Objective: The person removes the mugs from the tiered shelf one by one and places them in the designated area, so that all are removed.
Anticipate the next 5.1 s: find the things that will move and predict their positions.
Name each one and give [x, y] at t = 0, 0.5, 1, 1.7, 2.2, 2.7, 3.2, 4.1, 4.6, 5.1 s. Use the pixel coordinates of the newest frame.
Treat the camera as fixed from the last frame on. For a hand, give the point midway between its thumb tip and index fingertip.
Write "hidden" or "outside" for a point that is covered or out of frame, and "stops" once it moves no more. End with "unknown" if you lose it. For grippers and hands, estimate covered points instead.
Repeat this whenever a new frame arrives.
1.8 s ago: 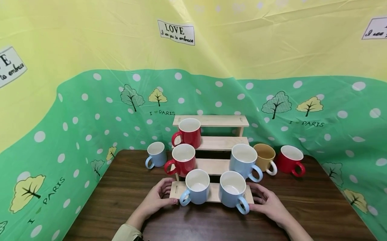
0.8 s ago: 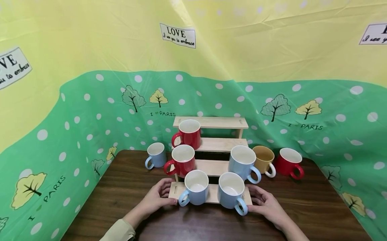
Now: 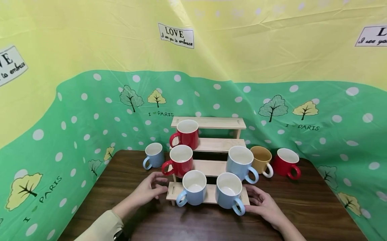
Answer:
red mug with white interior: [187, 135] [187, 135] [187, 135] [187, 135] [187, 135] [188, 134] [188, 134] [185, 125] [174, 125] [142, 127]
left hand: [171, 182] [158, 155] [159, 126] [184, 121] [192, 123] [195, 129] [195, 129] [193, 119] [181, 119] [148, 120]

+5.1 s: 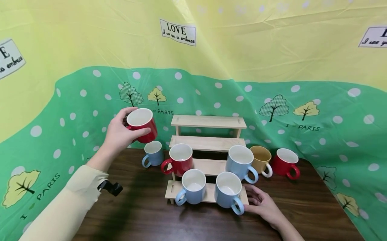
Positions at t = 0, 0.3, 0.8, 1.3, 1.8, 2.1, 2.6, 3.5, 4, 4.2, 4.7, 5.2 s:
red mug with white interior: [142, 125] [131, 131] [126, 139] [129, 147] [130, 151] stops
left hand: [148, 118] [135, 123] [130, 134] [132, 143] [134, 147] [134, 148] [135, 148] [127, 143] [127, 140] [129, 139] [141, 138] [164, 146]

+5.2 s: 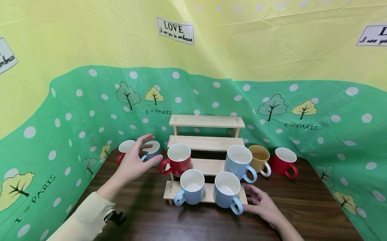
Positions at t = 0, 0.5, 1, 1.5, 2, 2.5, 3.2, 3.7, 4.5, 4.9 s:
red mug with white interior: [180, 159] [180, 159] [180, 159] [180, 159] [179, 160] [179, 160] [174, 156] [167, 156] [151, 154] [146, 159]
left hand: [162, 146] [176, 149] [182, 152] [187, 153] [188, 154] [188, 154] [183, 149] [175, 149] [158, 148] [152, 154]

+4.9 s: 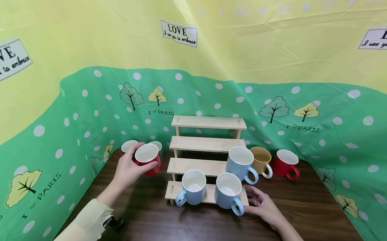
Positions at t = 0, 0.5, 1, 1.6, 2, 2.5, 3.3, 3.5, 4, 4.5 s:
red mug with white interior: [148, 159] [147, 164] [146, 168] [144, 171] stops
left hand: [154, 154] [154, 160] [152, 164] [150, 166] [150, 167] [149, 168] [149, 167] [148, 164] [156, 166] [169, 179]

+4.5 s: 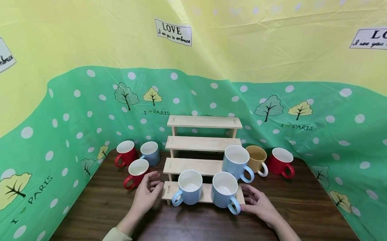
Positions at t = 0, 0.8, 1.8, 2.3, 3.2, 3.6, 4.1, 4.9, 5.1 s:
light blue mug with white interior: [236, 162] [236, 162] [236, 162] [236, 162] [236, 162] [236, 161] [236, 161] [248, 159] [252, 160]
left hand: [166, 179] [172, 187] [174, 192] stops
right hand: [245, 195] [245, 195] [255, 187] [257, 166] [245, 154] [243, 156] [242, 155] [255, 152] [259, 152]

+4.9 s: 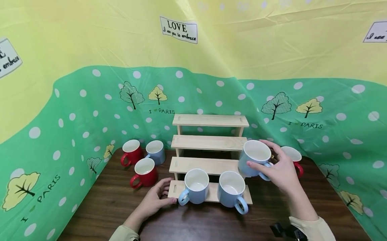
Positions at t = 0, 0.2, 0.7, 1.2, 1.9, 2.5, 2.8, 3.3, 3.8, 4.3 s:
light blue mug with white interior: [255, 159] [259, 159] [269, 162] [274, 168] [273, 174] [271, 181] [270, 182] stops
right hand: [262, 151] [267, 151] [276, 155] [282, 162] [281, 169] [279, 175] [278, 177] [277, 178] stops

